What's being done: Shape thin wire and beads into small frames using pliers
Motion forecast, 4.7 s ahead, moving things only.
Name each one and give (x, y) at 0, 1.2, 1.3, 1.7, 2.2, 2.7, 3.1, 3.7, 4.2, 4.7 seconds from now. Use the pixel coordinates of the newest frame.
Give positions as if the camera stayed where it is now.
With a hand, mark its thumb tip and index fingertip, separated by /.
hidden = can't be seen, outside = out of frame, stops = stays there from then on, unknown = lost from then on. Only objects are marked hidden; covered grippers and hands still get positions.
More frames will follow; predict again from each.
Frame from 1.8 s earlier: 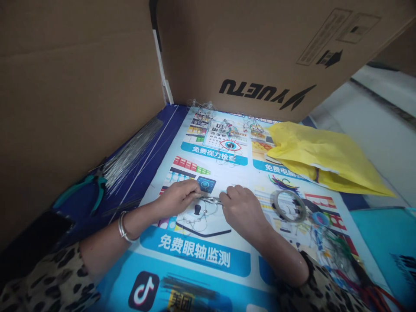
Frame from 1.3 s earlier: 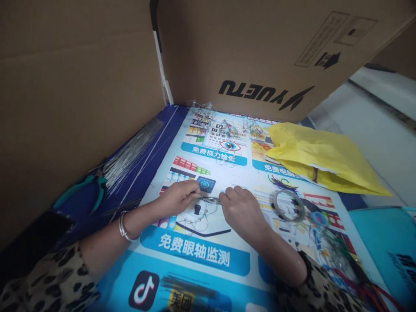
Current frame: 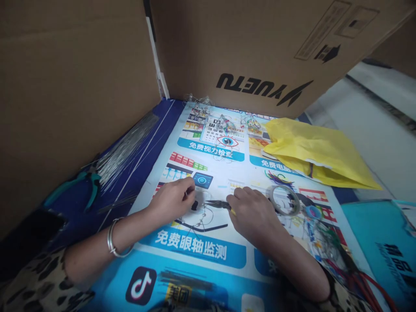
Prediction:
yellow-handled needle-nose pliers: (225, 205) (227, 196) (231, 196) (225, 199) (224, 195) (222, 196) (223, 193) (221, 196) (220, 199) (217, 199)
left hand: (191, 193)/(191, 195) (195, 193)/(192, 199) (194, 193)/(192, 199) (194, 194)/(192, 199) (193, 200)/(194, 206) (190, 203)/(191, 209) (192, 196)/(190, 201) (193, 189)/(194, 192) stops
right hand: (236, 206)/(232, 207) (230, 199)/(230, 197) (232, 199)/(235, 196) (226, 201)/(230, 201) (225, 198)/(227, 196) (224, 198)/(224, 195) (224, 195)/(224, 192) (227, 199)/(222, 196) (226, 200)/(223, 200) (225, 197)/(221, 199)

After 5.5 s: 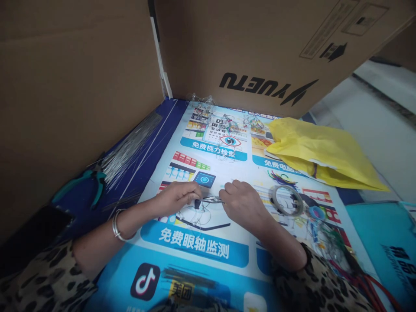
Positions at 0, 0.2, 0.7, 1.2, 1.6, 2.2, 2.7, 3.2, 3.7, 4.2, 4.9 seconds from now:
left hand: (199, 194)/(201, 200) (199, 193)/(200, 198) (196, 193)/(196, 198) (194, 194)/(195, 198) (195, 194)/(194, 199) (195, 192)/(194, 197) (197, 193)/(197, 198) (190, 209)/(190, 206) (187, 207)/(188, 207) (189, 210)/(205, 212) (194, 221)/(200, 221)

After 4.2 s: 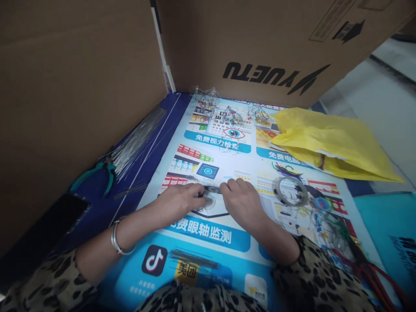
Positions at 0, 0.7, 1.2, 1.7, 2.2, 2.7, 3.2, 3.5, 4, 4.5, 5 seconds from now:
small beaded wire frame: (205, 197) (206, 197) (198, 194) (201, 190) (203, 190) (204, 191) (204, 190) (204, 191) (204, 190) (199, 186) (198, 186)
left hand: (193, 199)/(208, 201) (198, 208)/(203, 209) (185, 207)/(181, 211) (198, 185)/(200, 185) (197, 185)/(199, 187) (198, 186)/(199, 189) (198, 186)/(198, 189) (198, 185)/(197, 190) (197, 185)/(198, 186) (193, 179)/(199, 173) (189, 181)/(198, 178)

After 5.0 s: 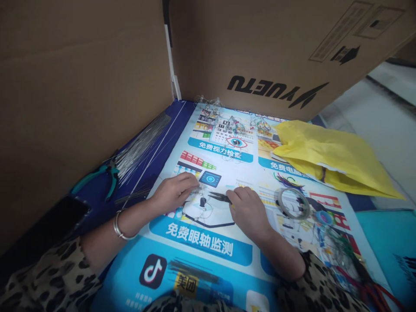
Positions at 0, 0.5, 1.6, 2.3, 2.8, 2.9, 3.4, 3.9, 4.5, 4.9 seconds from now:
yellow-handled needle-nose pliers: (226, 198) (219, 201) stops
left hand: (192, 188)/(201, 186) (196, 200)/(202, 194) (200, 189)/(200, 191) (197, 206)/(200, 205) (196, 201)/(198, 201) stops

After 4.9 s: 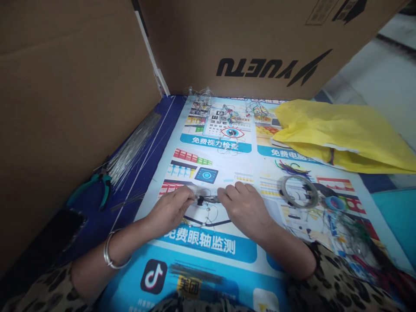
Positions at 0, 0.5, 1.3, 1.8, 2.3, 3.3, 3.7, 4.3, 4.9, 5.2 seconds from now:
yellow-handled needle-nose pliers: (216, 199) (217, 200) (223, 197) (223, 197) (223, 197) (223, 197) (224, 196) (214, 196) (208, 202) (207, 203)
small beaded wire frame: (199, 198) (199, 197) (197, 195) (194, 195) (192, 195) (191, 194) (192, 197) (192, 204) (193, 212) (194, 213)
left hand: (191, 200)/(194, 203) (191, 200)/(193, 202) (188, 194)/(197, 189) (187, 192)/(194, 185) (185, 190)/(191, 184) (189, 183)/(193, 181) (189, 188)/(194, 188) (183, 210)/(191, 207) (184, 219)/(194, 213) (185, 220)/(196, 216)
right hand: (225, 197)/(221, 193) (225, 197)/(221, 194) (231, 195)/(223, 189) (232, 196)/(222, 189) (231, 195)/(222, 189) (231, 197)/(221, 188) (231, 196)/(221, 188) (222, 193)/(215, 187) (216, 199)/(211, 195) (216, 201)/(211, 197)

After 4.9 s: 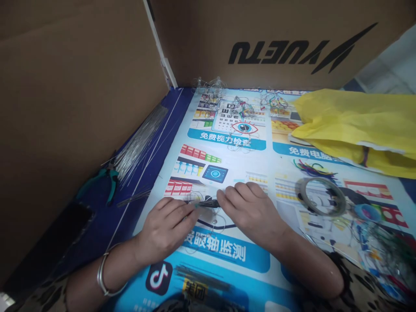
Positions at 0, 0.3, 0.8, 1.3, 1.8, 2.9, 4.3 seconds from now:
yellow-handled needle-nose pliers: (216, 204) (216, 204) (215, 206) (215, 206) (216, 206) (218, 205) (242, 195)
left hand: (190, 220)/(201, 214) (192, 222)/(203, 218) (191, 222)/(201, 218) (192, 222)/(202, 218) (193, 225)/(202, 219) (193, 218)/(203, 216) (197, 285)/(199, 284)
right hand: (226, 201)/(220, 196) (226, 203)/(220, 198) (225, 205)/(218, 198) (224, 204)/(221, 201) (224, 203)/(223, 203) (226, 201)/(222, 197) (248, 199)/(239, 190)

